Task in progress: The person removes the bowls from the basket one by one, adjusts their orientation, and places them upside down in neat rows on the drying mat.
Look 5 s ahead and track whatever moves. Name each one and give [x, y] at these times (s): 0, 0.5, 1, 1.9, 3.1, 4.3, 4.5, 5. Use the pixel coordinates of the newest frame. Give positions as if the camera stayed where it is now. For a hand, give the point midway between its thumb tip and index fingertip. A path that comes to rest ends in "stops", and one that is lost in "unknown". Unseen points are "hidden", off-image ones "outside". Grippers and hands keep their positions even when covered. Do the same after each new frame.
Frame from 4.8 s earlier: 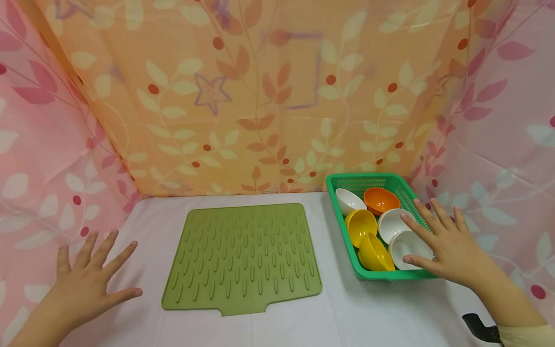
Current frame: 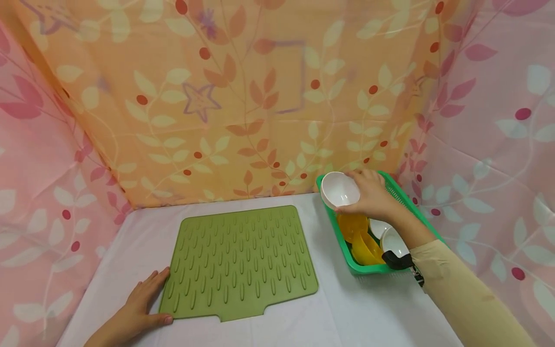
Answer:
small white bowl: [340, 191] [309, 225] [279, 258] [272, 268] [270, 266] [257, 259] [259, 260] [263, 266]
left hand: [167, 295] [168, 295] [167, 297] [198, 261] [249, 272] [244, 272] [245, 274] [246, 278]
right hand: [340, 192] [308, 227] [278, 262] [271, 271] [269, 269] [272, 254] [269, 259] [267, 265]

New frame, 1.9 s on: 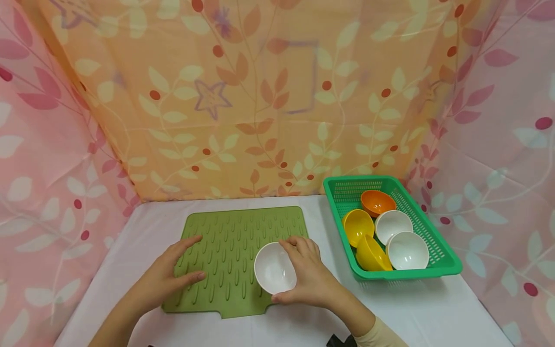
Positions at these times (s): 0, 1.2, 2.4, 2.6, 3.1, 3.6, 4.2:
small white bowl: [275, 268] [274, 266] [261, 259] [263, 260] [266, 266] [269, 262] [265, 269]
left hand: [202, 258] [253, 271] [247, 271] [248, 273] [249, 277] [251, 267] [252, 270]
right hand: [274, 272] [273, 270] [276, 254] [273, 260] stops

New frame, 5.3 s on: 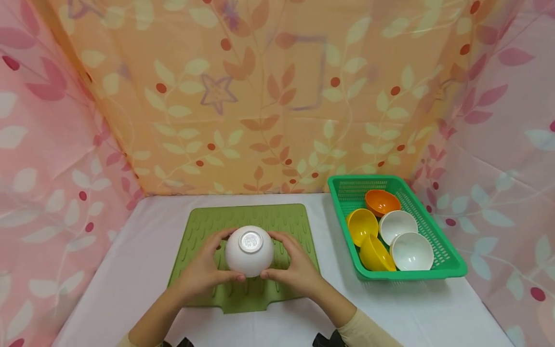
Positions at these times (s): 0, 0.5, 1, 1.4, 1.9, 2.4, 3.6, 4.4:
small white bowl: [250, 251] [224, 226] [213, 218] [211, 222] stops
left hand: [240, 254] [215, 230] [204, 221] [202, 223] [200, 225] [202, 220] [205, 215] [206, 215]
right hand: [261, 255] [234, 228] [222, 219] [218, 221] [216, 222] [216, 222] [246, 203] [366, 170]

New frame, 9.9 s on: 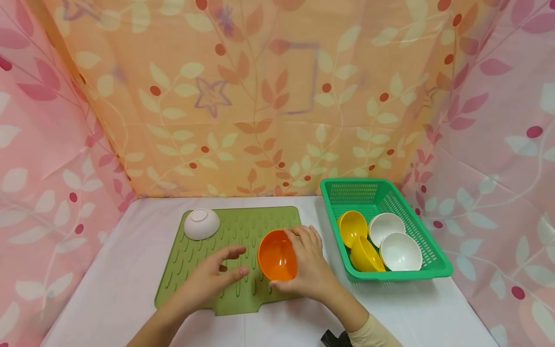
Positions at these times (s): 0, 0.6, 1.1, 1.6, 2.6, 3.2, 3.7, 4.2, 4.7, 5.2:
orange bowl: [278, 255] [272, 261] [263, 254] [266, 261] [267, 259] [261, 257] [252, 237] [241, 215] stops
left hand: [246, 260] [255, 268] [250, 265] [252, 272] [253, 263] [248, 262] [240, 238] [231, 216] stops
right hand: [275, 258] [269, 264] [272, 254] [272, 259] [275, 255] [272, 260] [261, 238] [248, 215] stops

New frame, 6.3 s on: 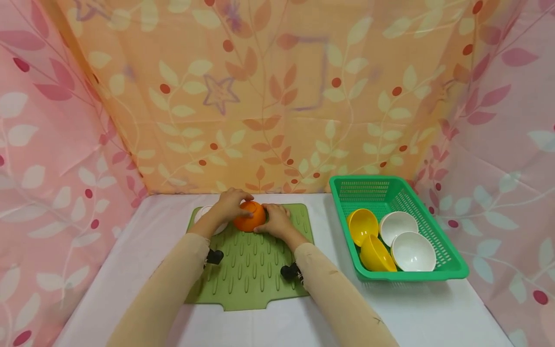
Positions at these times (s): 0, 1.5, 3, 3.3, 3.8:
yellow bowl: [362, 225] [362, 225] [358, 217] [360, 211] [359, 187]
right hand: [256, 217] [366, 215] [357, 218] [359, 211] [358, 188]

